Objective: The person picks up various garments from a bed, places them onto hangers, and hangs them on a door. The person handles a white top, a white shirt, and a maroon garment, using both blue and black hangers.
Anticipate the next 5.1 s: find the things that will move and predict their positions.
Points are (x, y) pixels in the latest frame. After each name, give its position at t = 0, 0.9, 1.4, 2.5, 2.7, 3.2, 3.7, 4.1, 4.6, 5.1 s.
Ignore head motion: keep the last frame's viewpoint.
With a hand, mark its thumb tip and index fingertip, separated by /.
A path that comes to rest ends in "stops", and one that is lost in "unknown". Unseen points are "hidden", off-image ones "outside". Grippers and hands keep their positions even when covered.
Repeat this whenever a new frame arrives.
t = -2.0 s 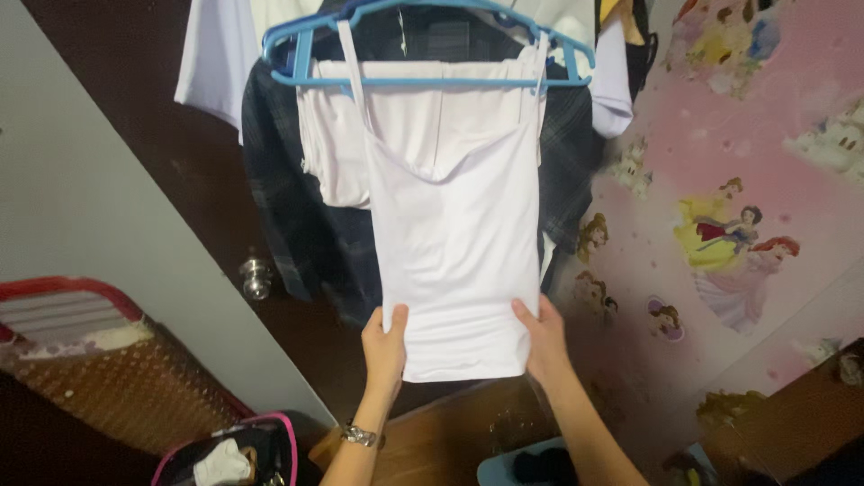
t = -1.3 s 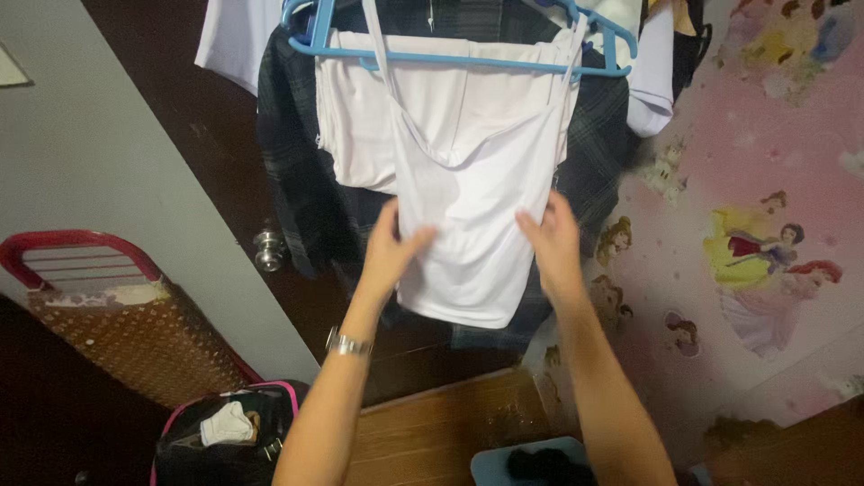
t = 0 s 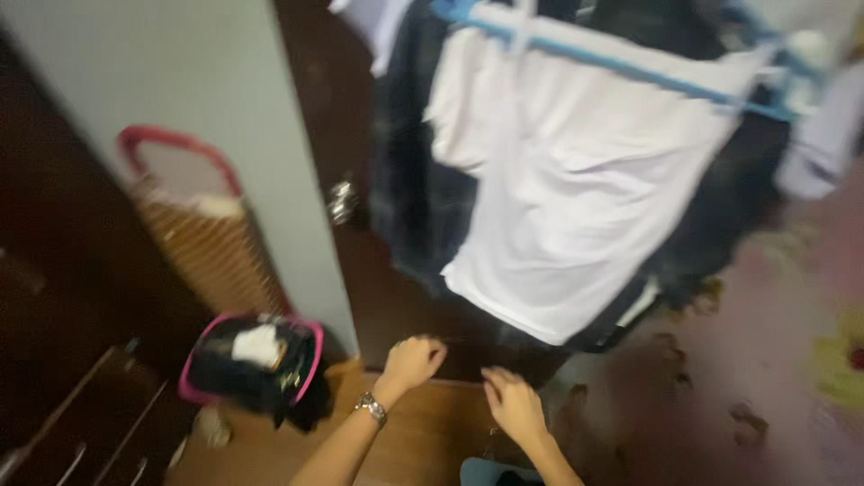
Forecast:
left hand: (441, 357)/(439, 358) (153, 288)/(159, 284) outside outside outside outside unknown
right hand: (489, 386)/(485, 371) (176, 274)/(167, 275) outside outside outside outside unknown

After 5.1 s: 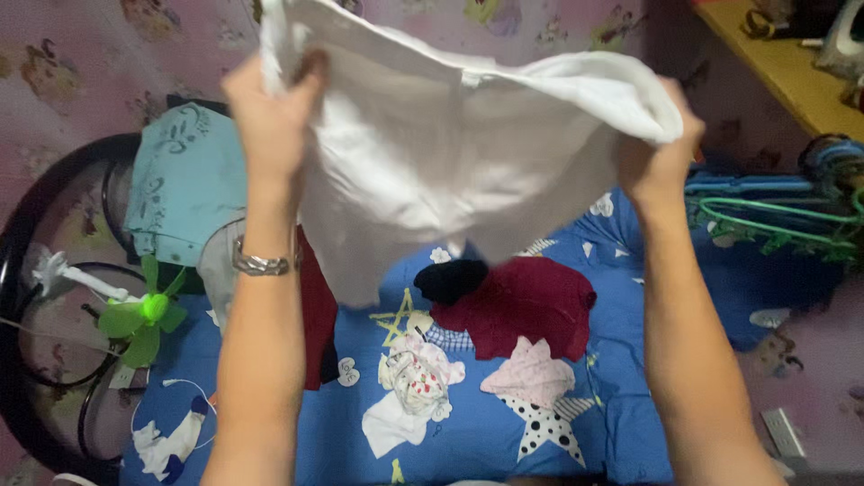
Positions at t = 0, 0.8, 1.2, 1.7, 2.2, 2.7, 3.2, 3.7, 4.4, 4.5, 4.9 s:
white pants: (452, 162) (453, 234) (451, 238) (478, 279) (562, 226) (608, 245) (628, 239) (618, 247) (635, 264) (620, 261) (519, 282)
left hand: (322, 68)/(319, 70) (339, 128)/(343, 128) (351, 157)/(354, 154) (448, 286)/(456, 250) (353, 279)/(357, 277) (385, 296)/(382, 272) (301, 284)/(304, 276) (278, 306)/(280, 306) (249, 318)/(238, 308) (316, 284)/(304, 266) (515, 233)/(519, 216)
right hand: (620, 120)/(622, 84) (554, 167)/(554, 175) (562, 150)/(585, 133) (518, 178)/(517, 169) (679, 129)/(687, 120) (762, 135)/(771, 128) (779, 155)/(786, 148) (753, 150)/(761, 141) (761, 158)/(775, 151) (692, 153)/(706, 156) (535, 212)/(538, 192)

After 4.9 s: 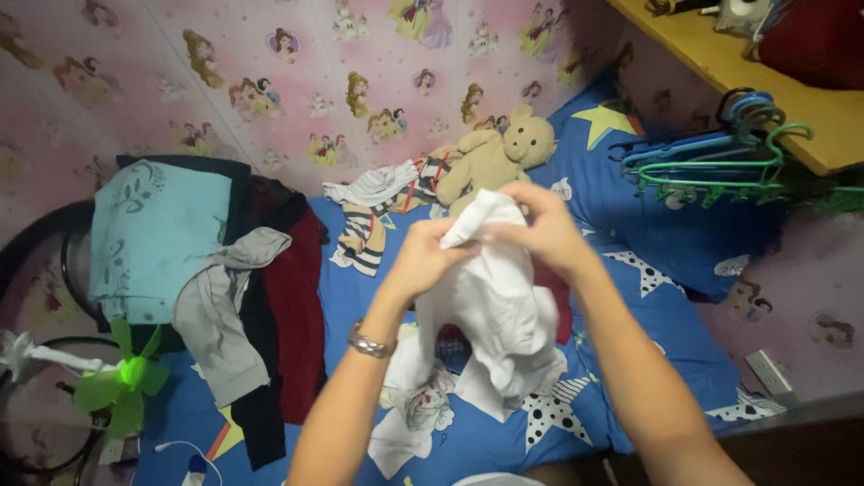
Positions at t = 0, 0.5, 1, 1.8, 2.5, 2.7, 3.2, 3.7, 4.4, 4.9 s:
white pants: (489, 297) (413, 296) (439, 319) (330, 214) (275, 232) (315, 249) (413, 309) (403, 289) (422, 232) (450, 273)
left hand: (480, 249)/(482, 231) (330, 245)/(328, 190) (367, 255)/(352, 199) (154, 47)/(161, 7) (112, 89)/(102, 69) (250, 122)/(238, 80) (315, 166)/(305, 142) (345, 207)/(307, 170) (312, 131)/(297, 130) (379, 224)/(371, 208)
right hand: (496, 226)/(496, 206) (447, 296)/(430, 289) (422, 279)/(407, 237) (506, 364)/(496, 340) (546, 347)/(558, 325) (491, 335)/(498, 311) (400, 332)/(399, 284) (492, 280)/(484, 271) (543, 118)/(534, 105) (535, 206)/(532, 193)

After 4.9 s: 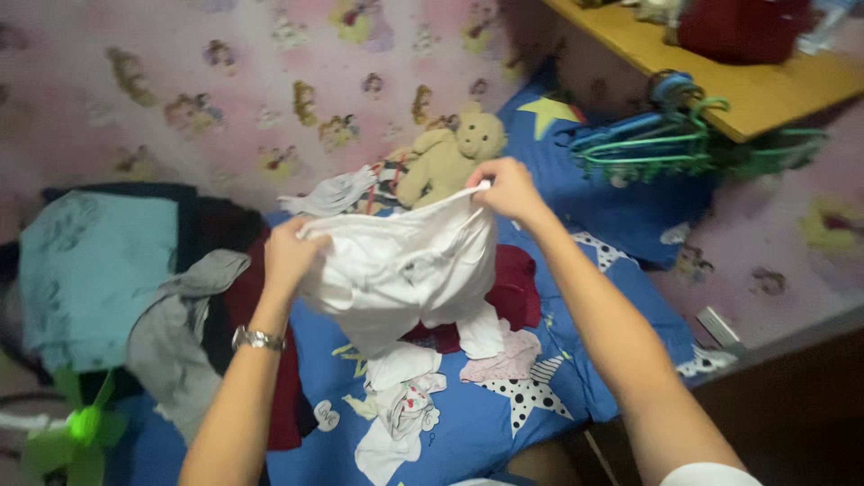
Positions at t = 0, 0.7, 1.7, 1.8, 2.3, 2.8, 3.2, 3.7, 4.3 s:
white pants: (405, 277) (468, 251) (514, 223) (504, 226) (405, 248) (372, 273) (362, 283) (357, 284) (348, 289)
black plastic hanger: hidden (612, 135) (572, 120) (542, 116) (384, 150) (350, 209) (338, 239) (371, 205) (391, 253)
left hand: (326, 237)/(316, 223) (457, 194)/(447, 197) (515, 166)/(503, 169) (498, 169)/(485, 174) (376, 198)/(367, 182) (313, 213)/(327, 228) (309, 215)/(323, 238) (320, 227)/(308, 209) (306, 237)/(294, 224)
right hand: (479, 199)/(474, 187) (584, 141)/(582, 140) (575, 109)/(569, 108) (556, 103)/(547, 100) (405, 143)/(383, 128) (417, 203)/(416, 197) (370, 221)/(364, 184) (389, 193)/(377, 179) (390, 236)/(372, 231)

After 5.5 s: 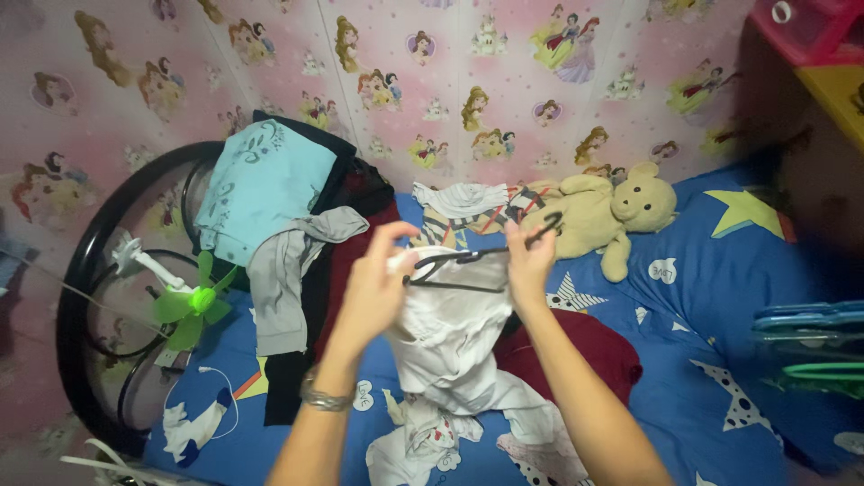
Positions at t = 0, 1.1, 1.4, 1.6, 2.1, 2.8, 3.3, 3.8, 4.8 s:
white pants: (452, 331) (459, 327) (473, 326) (473, 324) (479, 319) (501, 329) (472, 328) (494, 316) (513, 282)
black plastic hanger: (486, 267) (465, 280) (465, 271) (468, 269) (485, 279) (490, 277) (483, 268) (470, 268) (551, 204)
left hand: (413, 260)/(411, 232) (369, 250)/(367, 245) (371, 235)/(368, 226) (373, 232)/(370, 222) (383, 240)/(382, 230) (454, 293)/(439, 256) (449, 260)/(443, 243) (440, 269)/(445, 256) (414, 277)/(377, 212)
right hand: (512, 222)/(530, 231) (505, 274)/(529, 253) (508, 272)/(529, 251) (514, 271)/(533, 246) (527, 270)/(536, 260) (505, 273)/(515, 265) (526, 288)/(522, 251) (590, 246)/(590, 236) (597, 206)/(593, 190)

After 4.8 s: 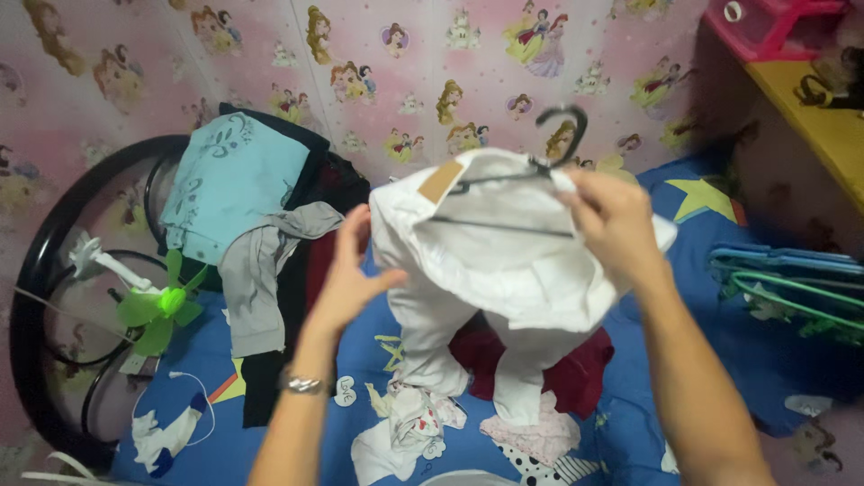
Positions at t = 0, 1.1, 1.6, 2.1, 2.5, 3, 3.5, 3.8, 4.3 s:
white pants: (493, 270) (491, 295) (490, 297) (460, 304) (483, 337) (465, 325) (465, 323) (462, 328) (454, 337)
black plastic hanger: (527, 196) (504, 220) (497, 232) (482, 238) (485, 226) (469, 270) (467, 281) (466, 294) (453, 310)
left hand: (398, 268)/(361, 205) (471, 185)/(492, 174) (487, 203)/(492, 200) (463, 202)/(468, 201) (465, 234)/(463, 215) (441, 219)/(424, 201) (426, 201)/(412, 187) (430, 215)/(415, 210) (415, 240)/(407, 230)
right hand: (568, 196)/(564, 182) (560, 213)/(541, 187) (542, 217)/(533, 187) (522, 209)/(530, 171) (491, 204)/(502, 161) (483, 203)/(477, 159) (480, 219)/(466, 174) (474, 236)/(459, 193) (452, 256)/(435, 219)

